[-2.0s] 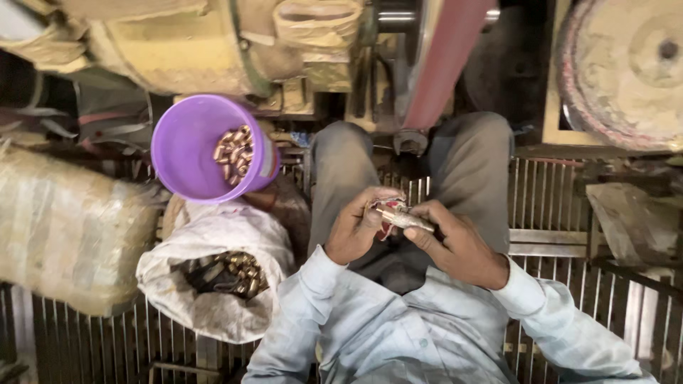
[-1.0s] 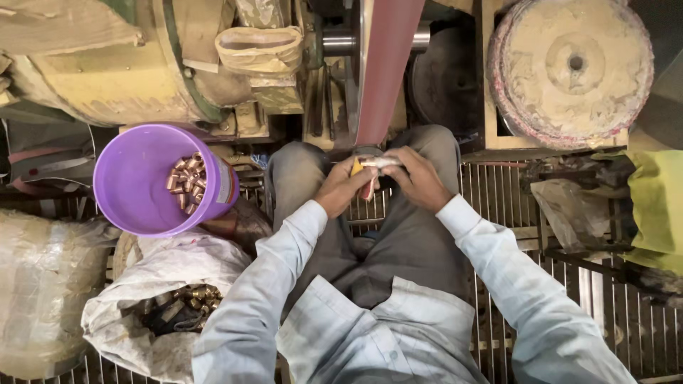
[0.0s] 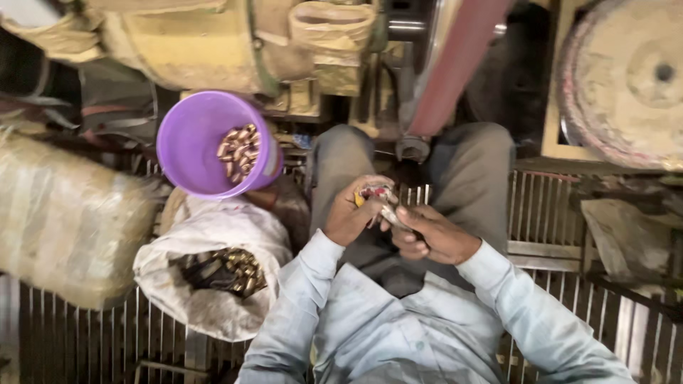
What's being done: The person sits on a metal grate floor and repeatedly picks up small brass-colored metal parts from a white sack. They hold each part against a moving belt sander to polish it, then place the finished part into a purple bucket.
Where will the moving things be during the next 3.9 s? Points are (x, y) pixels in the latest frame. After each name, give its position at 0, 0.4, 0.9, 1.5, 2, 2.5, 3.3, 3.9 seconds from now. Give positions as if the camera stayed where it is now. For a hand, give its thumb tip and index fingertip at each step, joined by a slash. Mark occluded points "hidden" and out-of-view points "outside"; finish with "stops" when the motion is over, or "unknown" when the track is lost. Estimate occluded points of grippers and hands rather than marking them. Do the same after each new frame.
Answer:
pale cylindrical holder stick: (394, 217) (380, 235) (426, 180) (434, 142) (427, 162) (383, 235) (360, 251) (353, 228)
red and yellow worn pad: (371, 198) (352, 226) (400, 187) (412, 156) (406, 170) (349, 233) (328, 248) (223, 206)
small brass fitting: (381, 203) (358, 225) (407, 177) (415, 140) (409, 158) (360, 230) (341, 246) hidden
left hand: (382, 197)/(389, 181) (368, 241)/(375, 212) (417, 186)/(417, 168) (424, 148)/(428, 146) (418, 166)/(420, 156) (372, 251)/(375, 221) (362, 259)/(355, 243) (226, 186)/(238, 191)
right hand: (404, 207)/(388, 230) (391, 223)/(380, 253) (434, 187)/(433, 172) (440, 145)/(439, 137) (436, 165)/(431, 175) (384, 248)/(383, 252) (363, 261)/(362, 273) (352, 242)/(361, 226)

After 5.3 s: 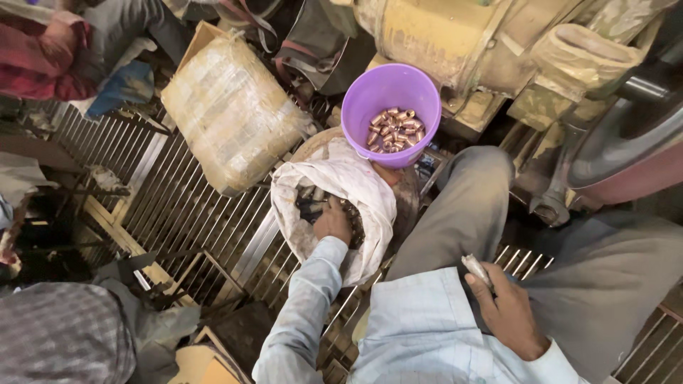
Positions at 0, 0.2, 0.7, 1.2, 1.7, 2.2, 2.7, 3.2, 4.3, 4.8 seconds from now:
pale cylindrical holder stick: (476, 270) (475, 270) (484, 269) (522, 288) (520, 282) (517, 278) (536, 283) (514, 283) hidden (538, 272)
red and yellow worn pad: hidden hidden (408, 258) (472, 281) (483, 278) (484, 274) (474, 254) (505, 265) (503, 267) (496, 261)
small brass fitting: hidden hidden (425, 243) (499, 274) (502, 269) (502, 265) (519, 269) hidden hidden (520, 263)
left hand: (342, 217)/(334, 205) (345, 220)/(335, 212) (424, 255)/(430, 239) (496, 288)/(504, 270) (492, 278)/(508, 266) (495, 271)/(511, 259) (474, 229)/(487, 231) (502, 247)/(523, 255) (502, 244)/(507, 248) (486, 232)/(503, 240)
right hand: (472, 277)/(478, 265) (470, 277)/(473, 265) (484, 285)/(491, 254) (527, 308)/(534, 282) (522, 304)/(534, 278) (510, 289)/(522, 278) (525, 296)/(546, 279) (510, 296)/(529, 280) (505, 270)/(510, 263) (547, 277)/(540, 282)

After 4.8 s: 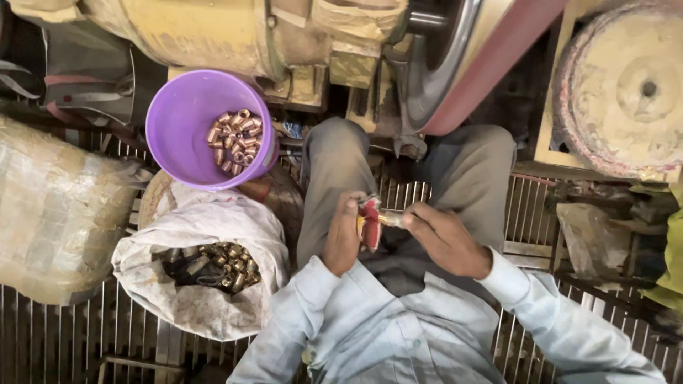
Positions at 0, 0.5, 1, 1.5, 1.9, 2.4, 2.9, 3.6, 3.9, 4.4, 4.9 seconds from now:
pale cylindrical holder stick: (401, 220) (430, 239) (433, 211) (428, 153) (429, 144) (427, 142) (432, 141) (427, 143) (418, 143) (435, 149) (425, 142)
red and yellow worn pad: (369, 224) (389, 229) (394, 219) (401, 165) (403, 157) stops
small brass fitting: (386, 218) (410, 234) (408, 207) (410, 148) (410, 140) (409, 140) (413, 139) (408, 140) (404, 139) (413, 147) (408, 139)
left hand: (349, 203)/(367, 201) (393, 235)/(391, 210) (400, 213)/(403, 201) (408, 157)/(412, 155) (412, 146)/(418, 147) (412, 145)/(416, 148) (415, 148)/(420, 147) (414, 147)/(418, 147) (413, 144)/(416, 146) (419, 156)/(424, 144) (416, 147)/(420, 147)
right hand: (408, 221)/(407, 227) (433, 244)/(424, 249) (431, 223)/(432, 202) (431, 157)/(433, 143) (433, 145)/(432, 138) (431, 145)/(430, 138) (435, 147)/(436, 135) (430, 141)/(428, 141) (424, 138)/(423, 151) (434, 158)/(437, 142) (430, 147)/(431, 137)

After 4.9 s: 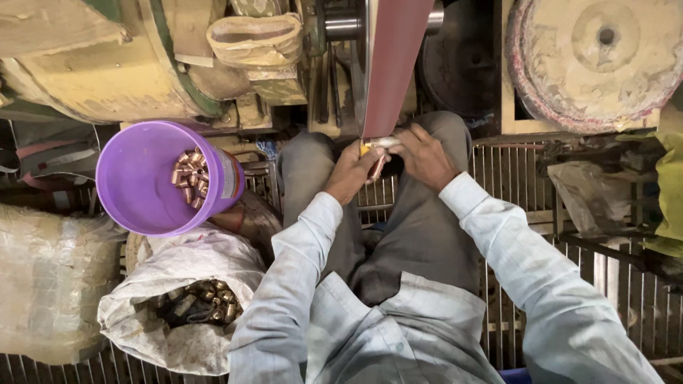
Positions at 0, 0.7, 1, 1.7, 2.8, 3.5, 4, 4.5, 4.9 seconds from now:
pale cylindrical holder stick: (388, 142) (386, 143) (386, 143) (391, 140) (389, 142) (389, 141) (389, 143) (395, 190) (350, 228)
red and yellow worn pad: (374, 160) (374, 160) (375, 159) (375, 157) (374, 159) (374, 160) (374, 158) (365, 193) (332, 237)
small brass fitting: (371, 142) (371, 143) (372, 142) (374, 141) (372, 142) (372, 142) (371, 142) (368, 187) (331, 225)
left hand: (381, 148)/(387, 146) (382, 148)/(387, 147) (382, 147)/(387, 148) (384, 150)/(389, 145) (382, 148)/(387, 147) (382, 147)/(388, 146) (383, 147)/(387, 147) (376, 200)/(376, 178) (306, 214)/(342, 207)
right hand: (394, 146)/(393, 136) (393, 140)/(395, 144) (395, 138)/(396, 151) (399, 145)/(395, 136) (396, 131)/(401, 152) (393, 145)/(392, 137) (394, 131)/(402, 153) (396, 202)/(399, 200) (360, 226)/(369, 245)

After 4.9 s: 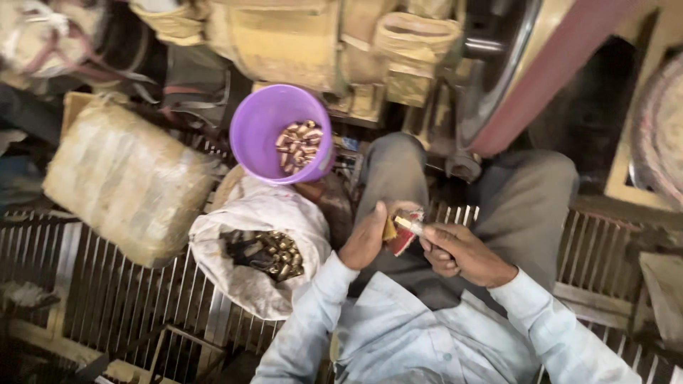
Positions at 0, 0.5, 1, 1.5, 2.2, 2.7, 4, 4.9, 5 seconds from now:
pale cylindrical holder stick: (419, 229) (380, 238) (373, 208) (404, 199) (408, 232) (405, 234) (411, 264) (416, 258) (418, 258)
red and yellow worn pad: (398, 234) (359, 244) (345, 209) hidden hidden hidden (371, 281) (390, 274) (391, 274)
small brass fitting: (402, 221) (367, 229) hidden hidden hidden hidden hidden hidden hidden
small brass fitting: hidden hidden hidden hidden hidden hidden (386, 258) (398, 251) (402, 252)
left hand: (382, 204)/(414, 210) (364, 234)/(367, 221) (336, 188)/(347, 192) (280, 116)/(273, 120) (263, 236)/(258, 236) (276, 253)/(270, 245) (375, 260)/(382, 249) (395, 254)/(401, 245) (397, 253)/(404, 243)
right hand: (430, 230)/(433, 250) (379, 242)/(391, 255) (386, 215)/(385, 203) (403, 203)/(408, 191) (410, 239)/(402, 235) (410, 243)/(401, 241) (414, 278)/(412, 252) (435, 272)/(427, 249) (440, 277)/(427, 250)

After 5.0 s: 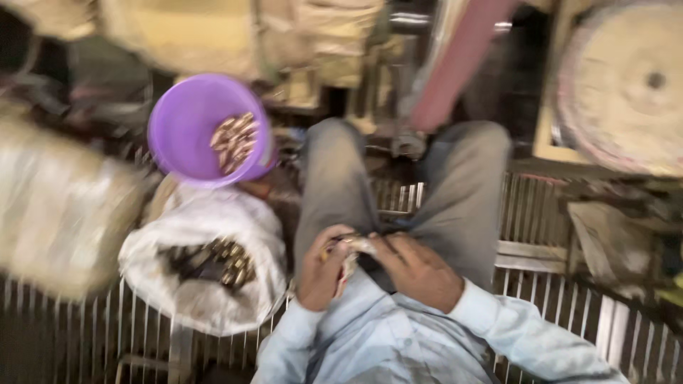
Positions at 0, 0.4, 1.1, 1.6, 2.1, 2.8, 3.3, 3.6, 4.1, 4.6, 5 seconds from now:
pale cylindrical holder stick: (365, 245) (374, 239) (384, 239) (351, 241) (324, 329) (359, 303) (374, 271) (384, 245) (413, 237) (423, 235) (420, 237)
red and yellow worn pad: (341, 265) (352, 263) (367, 254) (329, 266) (308, 352) (325, 322) (345, 296) (358, 280) (380, 252) (336, 231) (353, 215)
small brass fitting: (350, 241) (358, 239) (372, 235) (331, 244) (306, 325) (334, 289) (355, 261) (367, 241) (389, 233) (398, 232) (396, 233)
dark rag bundle with scraps: (192, 262) (192, 262) (192, 262) (192, 262) (201, 252) (429, 190) (628, 104) (617, 92) stops
left hand: (345, 243)/(352, 232) (352, 240)/(362, 234) (366, 232)/(372, 229) (317, 241)/(328, 238) (291, 329)/(318, 316) (319, 294)/(345, 283) (350, 242)/(367, 245) (361, 228)/(367, 225) (389, 241)/(390, 213) (341, 239)/(324, 211) (357, 216)/(346, 211)
right hand: (388, 261)/(373, 236) (395, 256)/(381, 231) (385, 249)/(386, 236) (352, 221)/(344, 213) (225, 262)/(206, 243) (437, 205)/(442, 181) (607, 123)/(637, 113) (546, 152)/(540, 145) (419, 249)/(419, 225) (429, 247)/(432, 224) (427, 251)/(429, 225)

